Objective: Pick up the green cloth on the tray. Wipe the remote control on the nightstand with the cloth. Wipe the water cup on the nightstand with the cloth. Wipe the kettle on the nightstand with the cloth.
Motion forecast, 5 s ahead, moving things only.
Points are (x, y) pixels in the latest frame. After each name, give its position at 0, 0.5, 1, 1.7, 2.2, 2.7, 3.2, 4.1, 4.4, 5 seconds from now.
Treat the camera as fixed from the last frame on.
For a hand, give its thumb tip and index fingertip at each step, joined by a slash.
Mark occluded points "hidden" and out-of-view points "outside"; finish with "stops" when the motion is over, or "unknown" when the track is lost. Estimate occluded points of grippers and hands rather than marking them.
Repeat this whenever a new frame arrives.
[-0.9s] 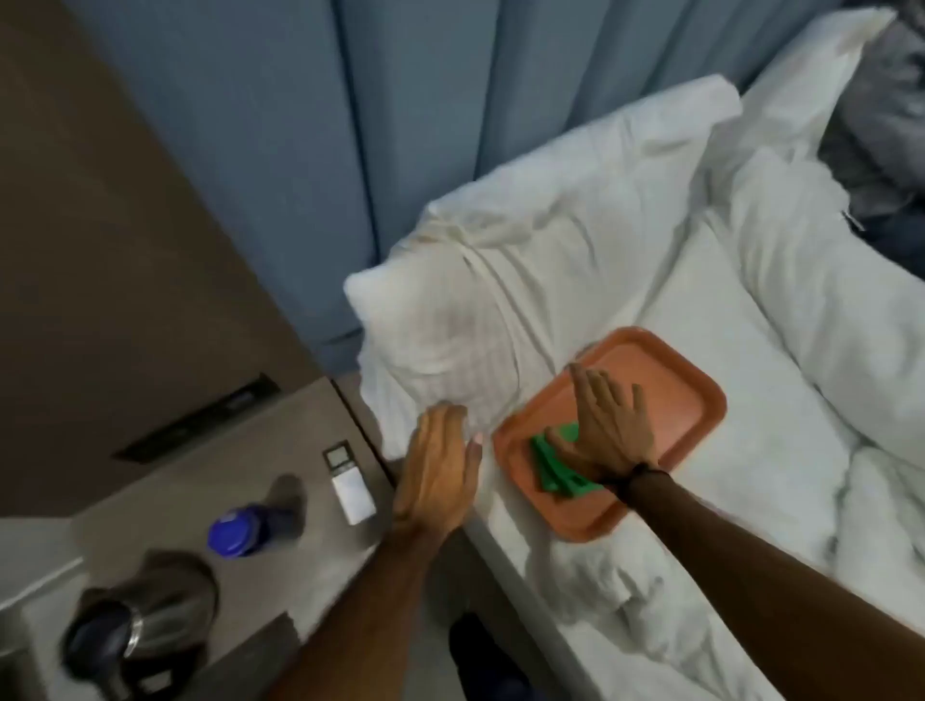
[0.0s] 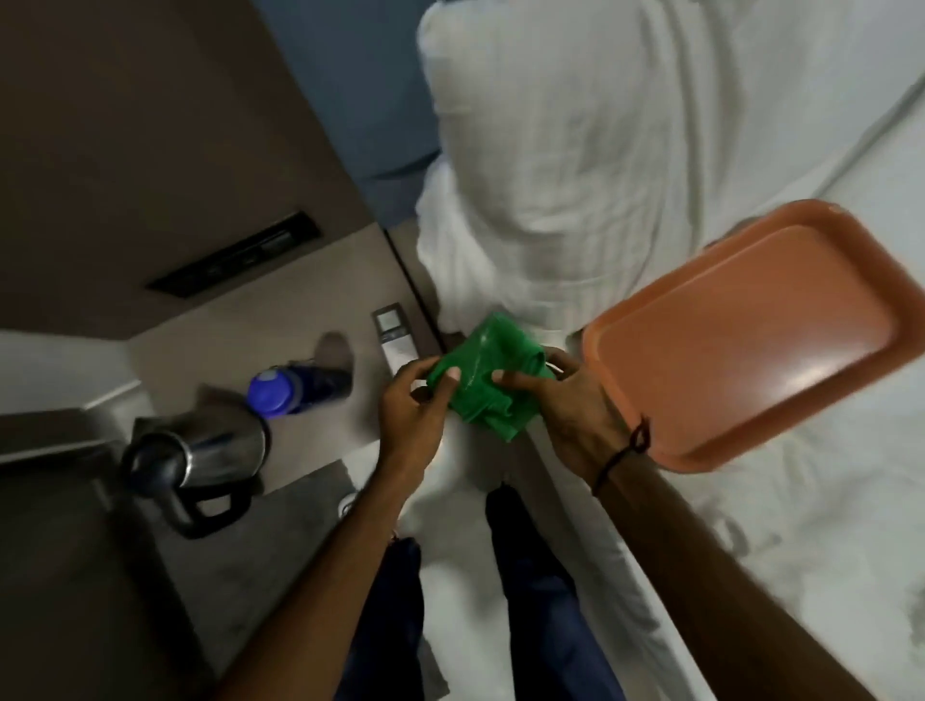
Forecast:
green cloth: (491, 376) (450, 356) (402, 349) (446, 350) (424, 394) (305, 417) (318, 393) (345, 456) (231, 468) (231, 436)
white remote control: (396, 341) (398, 338) (402, 396) (394, 342) (401, 349) stops
blue water bottle: (296, 387) (296, 387) (296, 387) (296, 387) (296, 387) (262, 413) (254, 425) (310, 386) stops
left hand: (451, 373)/(447, 367) (420, 350)/(388, 351) (429, 419)/(396, 400) (418, 356)/(385, 357) (365, 409)/(319, 425) (257, 404)/(242, 400) (258, 417)/(241, 409) (298, 429)/(248, 408) (167, 469)/(98, 457) (172, 466)/(115, 449)
right hand: (495, 382)/(511, 359) (455, 361)/(467, 337) (419, 357)/(410, 341) (456, 363)/(453, 338) (422, 390)/(440, 379) (306, 417)/(316, 400) (322, 394)/(330, 382) (351, 446)/(355, 442) (235, 466)/(237, 461) (238, 445)/(246, 433)

